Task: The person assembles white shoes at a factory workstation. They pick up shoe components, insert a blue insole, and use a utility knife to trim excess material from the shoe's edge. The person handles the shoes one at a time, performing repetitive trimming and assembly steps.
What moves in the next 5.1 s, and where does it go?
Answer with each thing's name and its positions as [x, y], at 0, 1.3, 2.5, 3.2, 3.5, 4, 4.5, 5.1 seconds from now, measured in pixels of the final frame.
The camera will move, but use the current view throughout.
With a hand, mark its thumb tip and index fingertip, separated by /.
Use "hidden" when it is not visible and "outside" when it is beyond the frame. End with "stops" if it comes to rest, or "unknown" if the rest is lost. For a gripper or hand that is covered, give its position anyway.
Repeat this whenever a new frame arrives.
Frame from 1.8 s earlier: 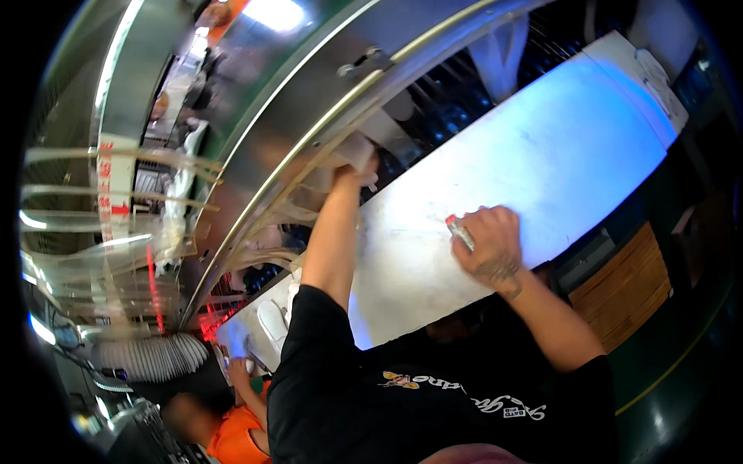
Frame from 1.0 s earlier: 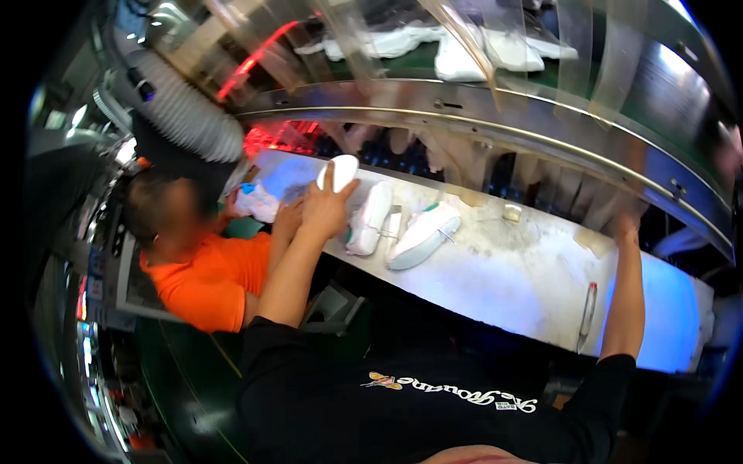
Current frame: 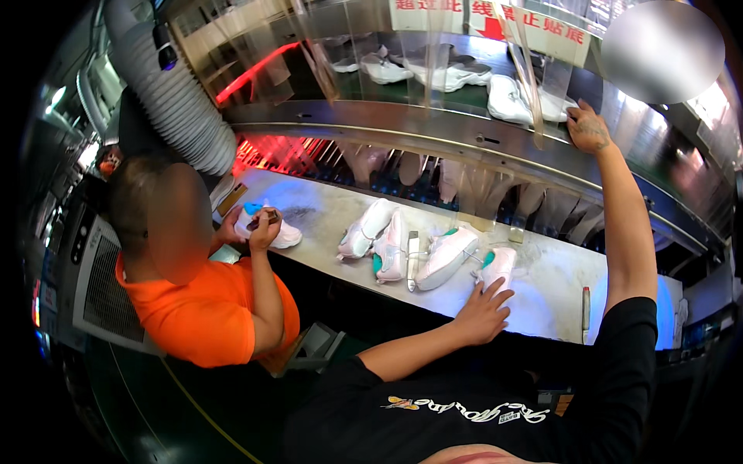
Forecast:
white shoe upper on teal last: [497, 270] [486, 321] stops
white shoe sole: [554, 107] [513, 312] [478, 319] [478, 320] [478, 320] [478, 321] [483, 325] [492, 332]
left hand: [502, 324]/[503, 309] [514, 303]/[519, 292] [507, 298]/[515, 292] [507, 300]/[512, 296] [511, 299]/[515, 294] [506, 303]/[509, 299] [504, 302]/[502, 302] [510, 305]/[511, 303]
right hand: [568, 119]/[567, 104] [510, 353]/[518, 348] [518, 313]/[521, 305] [515, 312]/[519, 308] [513, 311]/[518, 309] [515, 311]/[517, 306] [518, 309]/[519, 308] [520, 310]/[523, 307]

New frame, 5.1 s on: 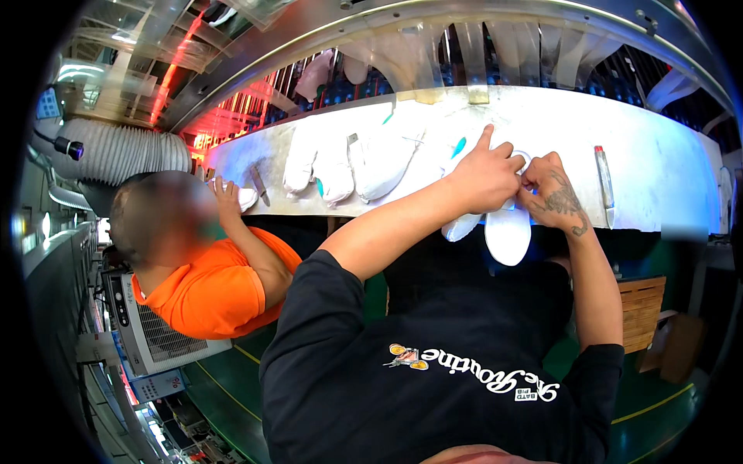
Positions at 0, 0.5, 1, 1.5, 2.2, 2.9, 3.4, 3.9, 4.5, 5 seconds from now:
white shoe upper on teal last: [460, 168] [460, 168] [460, 168] [460, 168] [460, 168] [460, 168] [460, 168] [460, 168] [470, 173] [497, 216]
white shoe sole: [509, 215] [509, 212] [512, 210] [514, 209] [505, 204] [504, 206] [504, 206] [503, 207] [507, 203] [487, 288]
left hand: [503, 186]/[504, 182] [490, 183]/[496, 182] [493, 182]/[500, 181] [494, 180]/[502, 177] [497, 170]/[503, 160] [493, 174]/[499, 172] [497, 174]/[499, 173] [498, 176]/[499, 174] [467, 226]/[452, 203] [475, 246]/[487, 218]
right hand: [520, 190]/[524, 186] [516, 193]/[516, 187] [516, 192]/[519, 186] [516, 183]/[520, 177] [513, 195]/[516, 189] [512, 186]/[514, 182] [510, 187]/[515, 182] [512, 184]/[516, 181] [501, 260]/[510, 238] [500, 281]/[502, 265]

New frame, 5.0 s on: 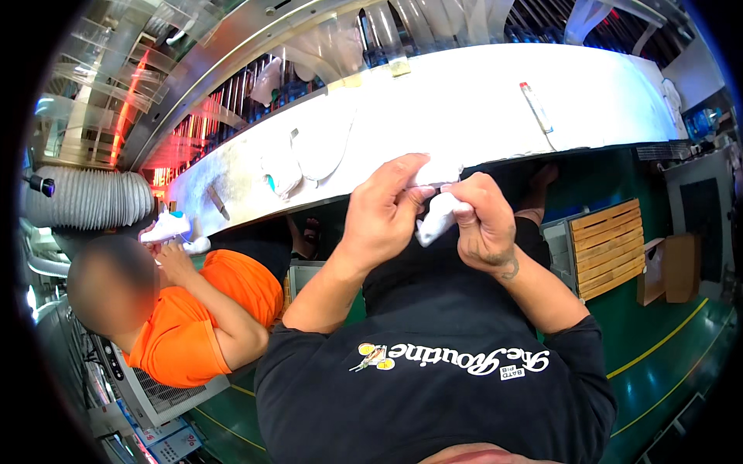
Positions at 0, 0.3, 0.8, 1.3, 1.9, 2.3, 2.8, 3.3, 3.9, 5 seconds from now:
white shoe upper on teal last: [437, 160] [456, 186] [459, 196] [458, 185] [462, 178] [468, 173] [482, 163] [486, 160] [503, 177] [448, 162]
white shoe sole: [440, 217] [465, 223] [459, 242] [456, 236] [468, 223] [471, 214] [485, 201] [486, 197] [515, 216] [444, 198]
left hand: [421, 188]/[424, 157] [446, 217]/[441, 190] [463, 243]/[444, 236] [464, 249]/[453, 211] [469, 227]/[442, 203] [471, 226]/[451, 203] [485, 210]/[465, 193] [483, 204]/[467, 188] [505, 209]/[515, 158] [434, 207]/[439, 158]
right hand: [451, 206]/[448, 191] [469, 222]/[479, 206] [471, 236]/[481, 230] [471, 234]/[485, 202] [471, 225]/[481, 193] [486, 220]/[495, 187] [498, 198]/[508, 170] [500, 196]/[513, 170] [510, 216]/[529, 162] [442, 216]/[457, 196]

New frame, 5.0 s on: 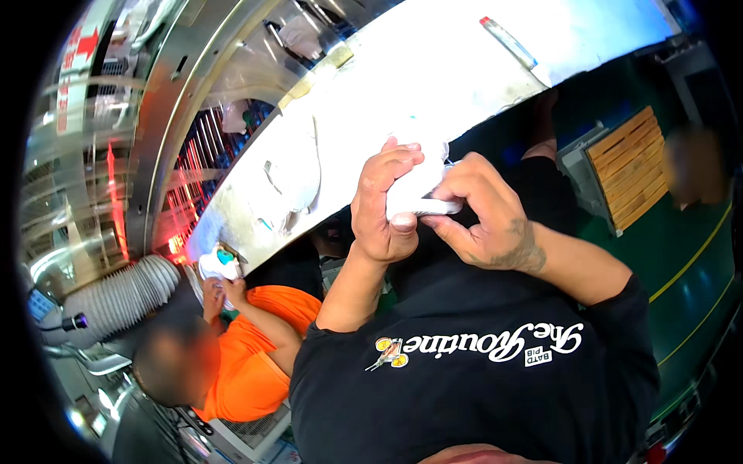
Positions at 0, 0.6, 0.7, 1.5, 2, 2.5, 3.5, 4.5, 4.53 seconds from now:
white shoe upper on teal last: [418, 166] [411, 168] [401, 162] [392, 153] [382, 159] [393, 177] [379, 142] [411, 133] [420, 132]
white shoe sole: [427, 206] [416, 214] [404, 207] [405, 191] [415, 180] [421, 195] [390, 172] [433, 176] [438, 178]
left hand: [415, 230]/[409, 160] [410, 229]/[400, 183] [393, 217]/[382, 175] [407, 203]/[364, 164] [388, 207]/[362, 171] [359, 220]/[377, 195] [378, 169]/[339, 141] [376, 132]/[361, 123] [384, 129]/[374, 119]
right hand: [434, 220]/[442, 200] [419, 221]/[433, 182] [415, 219]/[423, 187] [408, 202]/[416, 174] [403, 205]/[416, 165] [411, 222]/[424, 183] [395, 183]/[403, 159] [448, 123]/[442, 95] [453, 113]/[443, 92]

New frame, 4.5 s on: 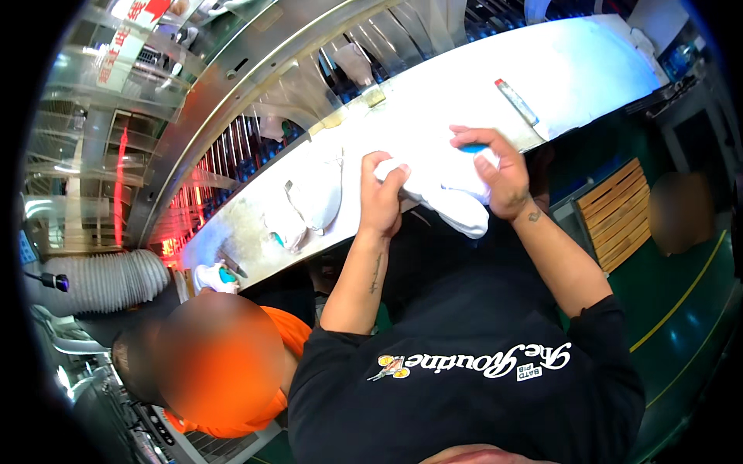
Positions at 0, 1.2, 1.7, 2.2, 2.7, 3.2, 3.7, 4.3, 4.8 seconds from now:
white shoe upper on teal last: [439, 172] [424, 163] [420, 169] [436, 155] [436, 165] [437, 177] [445, 188] [447, 198] [428, 197]
white shoe sole: [450, 212] [437, 226] [438, 227] [437, 197] [442, 201] [443, 225] [449, 228] [452, 235] [437, 232]
left hand: [406, 167]/[397, 158] [422, 237]/[426, 199] [418, 224]/[423, 199] [432, 213]/[424, 184] [452, 220]/[425, 185] [456, 247]/[429, 213] [464, 247]/[435, 210] [467, 249]/[442, 217] [442, 247]/[420, 225]
right hand: [471, 156]/[464, 139] [405, 151]/[411, 145] [402, 157]/[410, 150] [463, 176]/[467, 120] [454, 212]/[463, 180] [455, 229]/[464, 202] [457, 235]/[475, 208] [464, 235]/[467, 193] [441, 233]/[451, 184]

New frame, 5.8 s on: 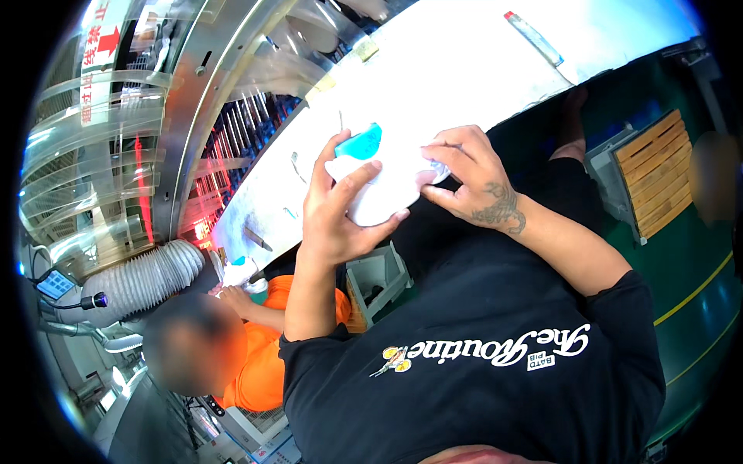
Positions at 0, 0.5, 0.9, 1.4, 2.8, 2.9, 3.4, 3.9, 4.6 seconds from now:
white shoe upper on teal last: [385, 174] [376, 172] [387, 168] [392, 169] [415, 166] [410, 163] [402, 168] [403, 180] [399, 191]
white shoe sole: [395, 209] [388, 203] [397, 199] [400, 201] [424, 212] [418, 204] [417, 202] [423, 219] [418, 229]
utility knife with red end: [535, 39] [535, 39] [535, 39] [535, 39] [535, 39] [535, 39] [444, 68] [451, 128] [440, 130]
left hand: [398, 209]/[379, 159] [401, 202]/[374, 154] [397, 202]/[378, 164] [400, 204]/[381, 165] [446, 202]/[384, 143] [433, 205]/[376, 139] [415, 213]/[385, 151] [434, 215]/[404, 157] [427, 218]/[404, 181]
right hand: [426, 184]/[427, 154] [412, 187]/[410, 168] [420, 197]/[417, 126] [421, 189]/[422, 131] [445, 170]/[452, 103] [480, 99]/[494, 53] [445, 49]/[434, 64] [469, 69]/[454, 99] [449, 69]/[440, 100]

